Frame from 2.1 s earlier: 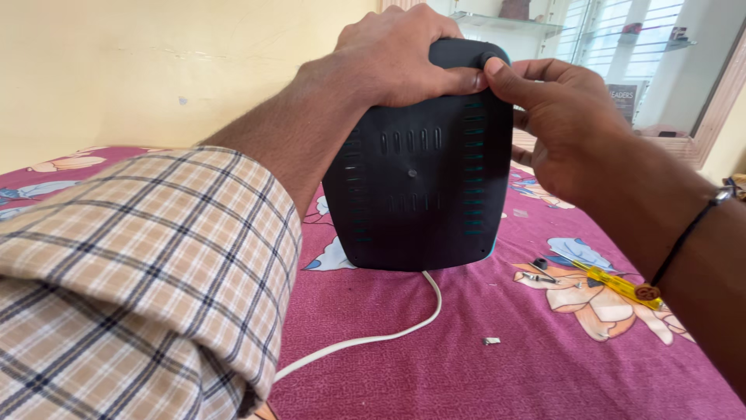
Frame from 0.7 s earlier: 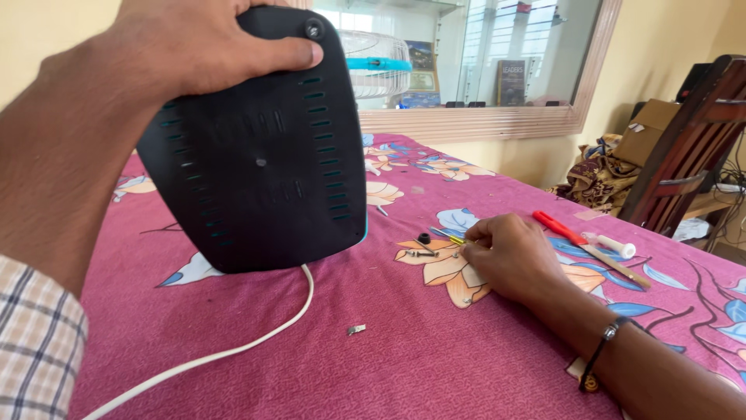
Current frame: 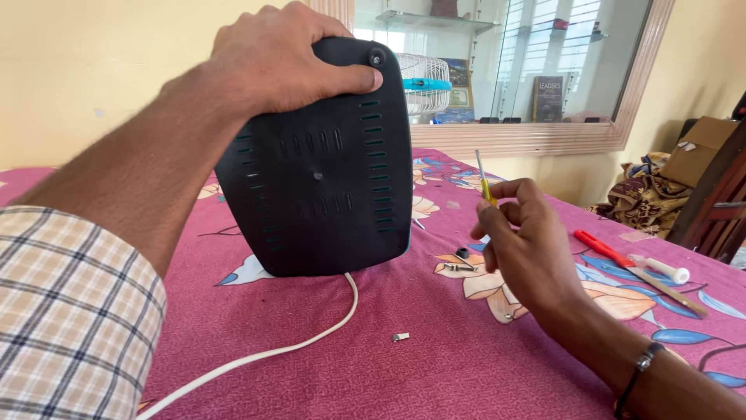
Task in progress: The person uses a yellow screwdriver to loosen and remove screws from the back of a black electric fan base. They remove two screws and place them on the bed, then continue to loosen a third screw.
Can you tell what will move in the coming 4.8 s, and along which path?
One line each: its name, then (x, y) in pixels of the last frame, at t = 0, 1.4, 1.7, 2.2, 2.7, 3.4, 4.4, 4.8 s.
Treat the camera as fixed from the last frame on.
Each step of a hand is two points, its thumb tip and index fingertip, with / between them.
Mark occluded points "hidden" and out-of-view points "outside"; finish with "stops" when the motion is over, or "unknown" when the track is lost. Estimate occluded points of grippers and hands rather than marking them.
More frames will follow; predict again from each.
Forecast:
yellow screwdriver: (487, 194) (394, 137) (390, 137) (395, 106) (391, 114) (389, 104) (389, 82) (371, 82)
left hand: (372, 88)/(348, 52) (382, 81)/(359, 21) (380, 84)/(357, 54) (378, 84)/(356, 55) (376, 86)/(355, 58) (377, 85)/(357, 56) (380, 89)/(359, 43) (381, 82)/(361, 52)
right hand: (481, 206)/(487, 200) (408, 147)/(413, 120) (405, 144)/(411, 118) (418, 119)/(420, 90) (418, 122)/(413, 95) (414, 110)/(409, 80) (426, 88)/(420, 73) (414, 89)/(410, 82)

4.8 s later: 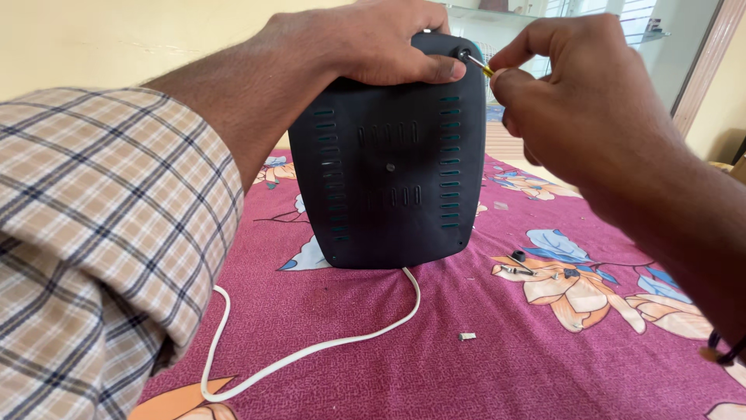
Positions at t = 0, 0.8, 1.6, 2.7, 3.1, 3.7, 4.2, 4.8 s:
yellow screwdriver: (491, 72) (538, 102) (550, 75) (536, 85) (533, 83) (528, 81) (511, 68) (535, 77)
left hand: (458, 77)/(435, 46) (463, 76)/(469, 49) (467, 77)/(468, 40) (467, 76)/(466, 47) (465, 73)/(463, 48) (467, 75)/(464, 48) (465, 68)/(459, 44) (467, 76)/(467, 52)
right hand: (505, 85)/(496, 78) (547, 79)/(530, 92) (541, 79)/(540, 58) (525, 94)/(520, 62) (525, 95)/(522, 68) (517, 89)/(516, 68) (520, 63)/(514, 73) (539, 91)/(533, 85)

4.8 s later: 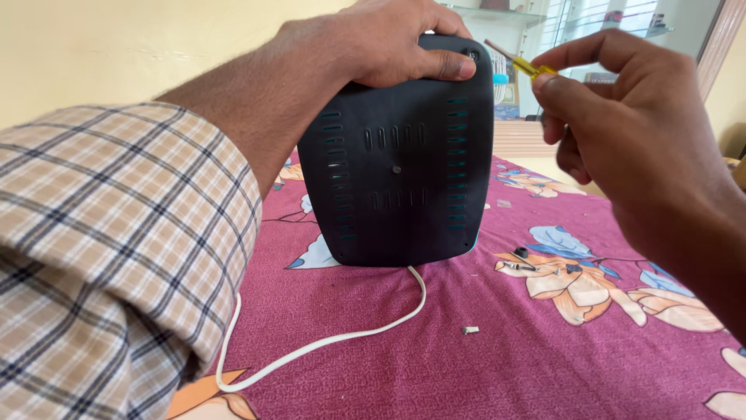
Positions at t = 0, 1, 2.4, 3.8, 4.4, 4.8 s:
yellow screwdriver: (536, 73) (542, 76) (499, 81) (544, 78) (537, 76) (523, 60)
left hand: (470, 74)/(469, 51) (471, 72)/(459, 45) (470, 69)/(461, 49) (457, 91)/(450, 44) (463, 94)/(453, 42) (461, 94)/(455, 49)
right hand: (541, 87)/(535, 82) (539, 82)/(531, 61) (523, 77)/(545, 88) (529, 85)/(525, 66) (528, 80)/(524, 61) (510, 64)/(513, 51)

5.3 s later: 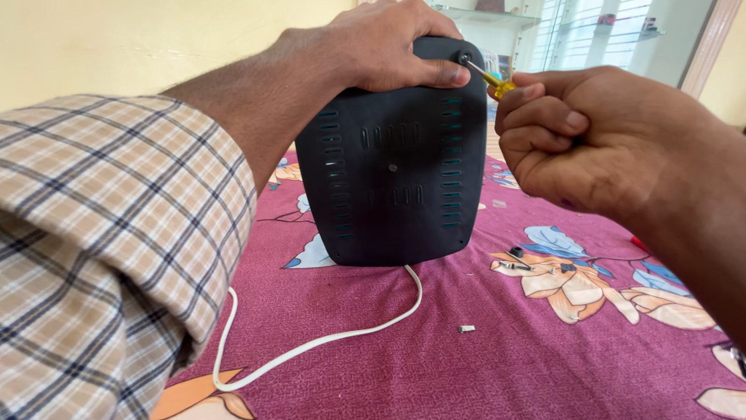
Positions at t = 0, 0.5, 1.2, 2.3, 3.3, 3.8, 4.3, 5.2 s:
yellow screwdriver: (500, 89) (540, 68) (530, 84) (507, 81) (534, 75) (523, 79) (500, 87) (556, 52)
right hand: (527, 86)/(530, 85) (548, 81)/(530, 52) (532, 92)/(519, 70) (519, 69)/(505, 75) (529, 80)/(534, 55) (523, 83)/(519, 61) (514, 72)/(496, 95) (548, 73)/(545, 47)

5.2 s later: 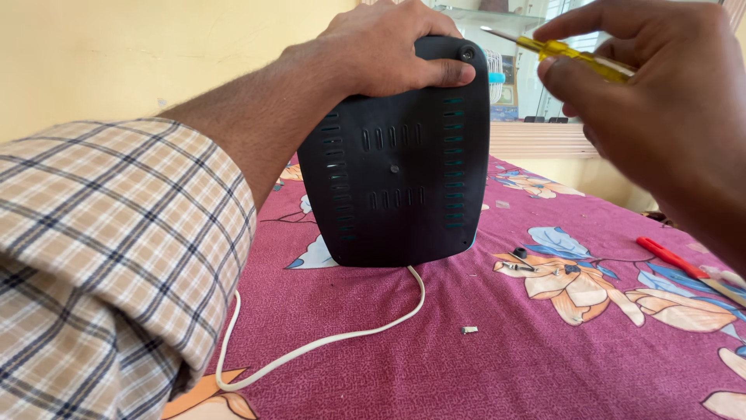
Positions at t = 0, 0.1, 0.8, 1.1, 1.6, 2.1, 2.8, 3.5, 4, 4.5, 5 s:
yellow screwdriver: (557, 50) (548, 59) (532, 77) (538, 82) (530, 81) (497, 84) (540, 85) (538, 69) (539, 66) (506, 59) (499, 87)
right hand: (549, 71)/(546, 46) (545, 73)/(539, 47) (527, 85)/(519, 65) (532, 90)/(529, 70) (534, 89)/(525, 68) (511, 86)/(478, 102) (562, 77)/(543, 81) (528, 78)/(523, 57) (530, 76)/(529, 55) (522, 67)/(515, 70) (524, 78)/(552, 97)

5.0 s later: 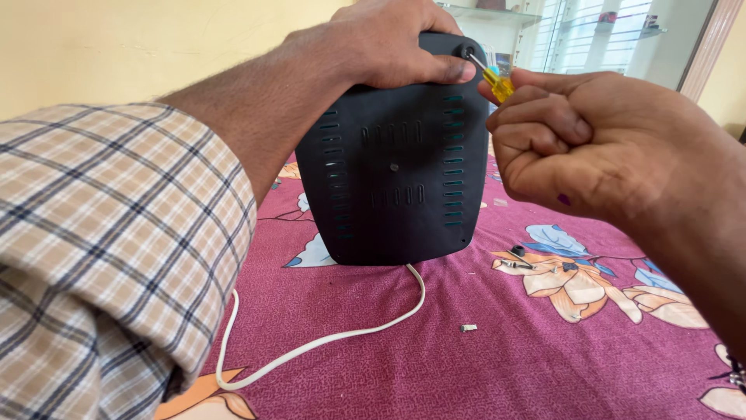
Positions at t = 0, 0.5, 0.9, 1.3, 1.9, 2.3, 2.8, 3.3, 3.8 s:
yellow screwdriver: (499, 85) (584, 34) (546, 65) (542, 65) (501, 60) (502, 82) (533, 85) (542, 75) (536, 68)
left hand: (466, 79)/(452, 51) (472, 81)/(460, 38) (473, 81)/(453, 50) (472, 84)/(450, 50) (469, 83)/(457, 48) (466, 81)/(458, 44) (466, 73)/(453, 40) (474, 86)/(453, 50) (473, 87)/(452, 51)
right hand: (524, 77)/(552, 95) (594, 27)/(571, 23) (540, 74)/(538, 52) (538, 71)/(532, 53) (534, 65)/(517, 75) (529, 70)/(517, 77) (554, 69)/(522, 86) (535, 87)/(533, 56) (536, 79)/(537, 68)

